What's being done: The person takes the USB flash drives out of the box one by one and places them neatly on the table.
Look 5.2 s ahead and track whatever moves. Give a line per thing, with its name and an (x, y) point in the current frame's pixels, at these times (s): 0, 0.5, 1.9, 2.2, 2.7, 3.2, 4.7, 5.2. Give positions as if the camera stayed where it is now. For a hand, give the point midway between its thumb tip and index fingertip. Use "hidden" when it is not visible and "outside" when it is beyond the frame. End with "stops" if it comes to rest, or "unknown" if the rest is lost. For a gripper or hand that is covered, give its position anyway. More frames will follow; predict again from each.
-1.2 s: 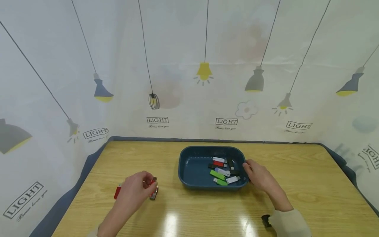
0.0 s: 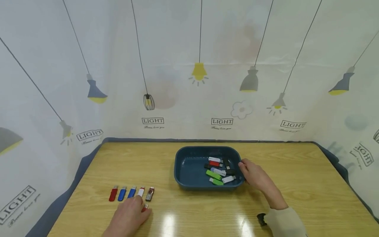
green capped USB flash drive: (214, 174) (214, 174) (217, 176) (217, 177) (216, 177) (211, 168) (138, 196) (134, 209)
left hand: (150, 206) (167, 179) (215, 172) (214, 172) (213, 173) (210, 166) (143, 193) (141, 205)

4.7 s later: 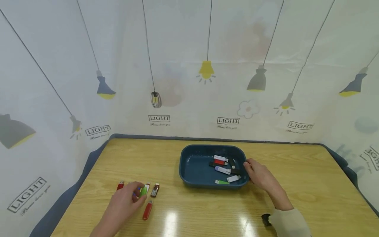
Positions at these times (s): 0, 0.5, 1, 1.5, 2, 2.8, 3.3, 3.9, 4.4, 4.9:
green capped USB flash drive: (143, 192) (140, 204) (140, 206) hidden hidden (138, 207) stops
left hand: (149, 189) (146, 200) (143, 195) (171, 179) (207, 170) (223, 172) (222, 178) (219, 177) (222, 180) (218, 175)

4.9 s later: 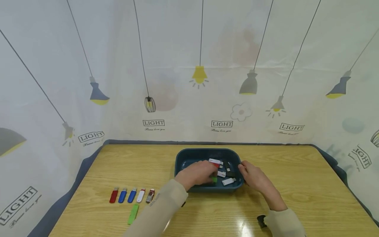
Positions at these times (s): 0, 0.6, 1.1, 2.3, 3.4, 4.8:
green USB flash drive with metal plug: (214, 179) (201, 171) (177, 171) (131, 197) (124, 210) (123, 214)
left hand: (214, 178) (203, 170) (181, 169) (137, 193) (131, 205) (210, 171)

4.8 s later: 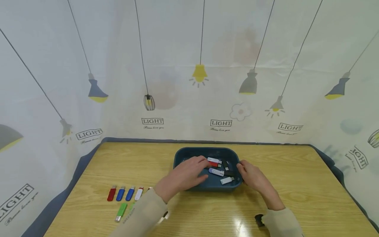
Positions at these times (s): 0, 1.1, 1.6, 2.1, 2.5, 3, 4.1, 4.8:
white and lavender USB flash drive: (216, 172) (219, 174) (217, 177) (216, 178) (215, 178) (214, 174) (194, 165) (157, 169)
left hand: (208, 170) (217, 169) (216, 173) (215, 174) (214, 176) (213, 173) (196, 165) (162, 169)

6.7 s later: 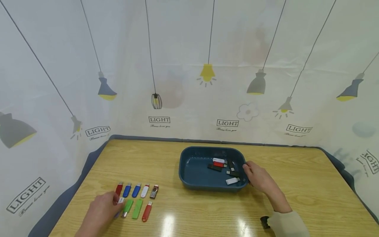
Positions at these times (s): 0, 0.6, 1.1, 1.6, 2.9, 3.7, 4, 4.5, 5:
left hand: (126, 201) (125, 201) (142, 185) (187, 171) (217, 167) (217, 167) (218, 167) (219, 167) (217, 164)

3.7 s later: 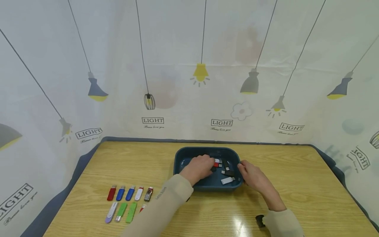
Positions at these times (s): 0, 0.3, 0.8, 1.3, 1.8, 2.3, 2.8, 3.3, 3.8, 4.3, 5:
black USB flash drive: (213, 169) hidden hidden hidden (210, 164) (199, 165) (175, 169) (156, 176) (130, 178) (110, 190) (104, 204)
left hand: (212, 167) (213, 167) (214, 167) (212, 164) (208, 163) (200, 164) (178, 167) (161, 174) (135, 178) (115, 187) (109, 203)

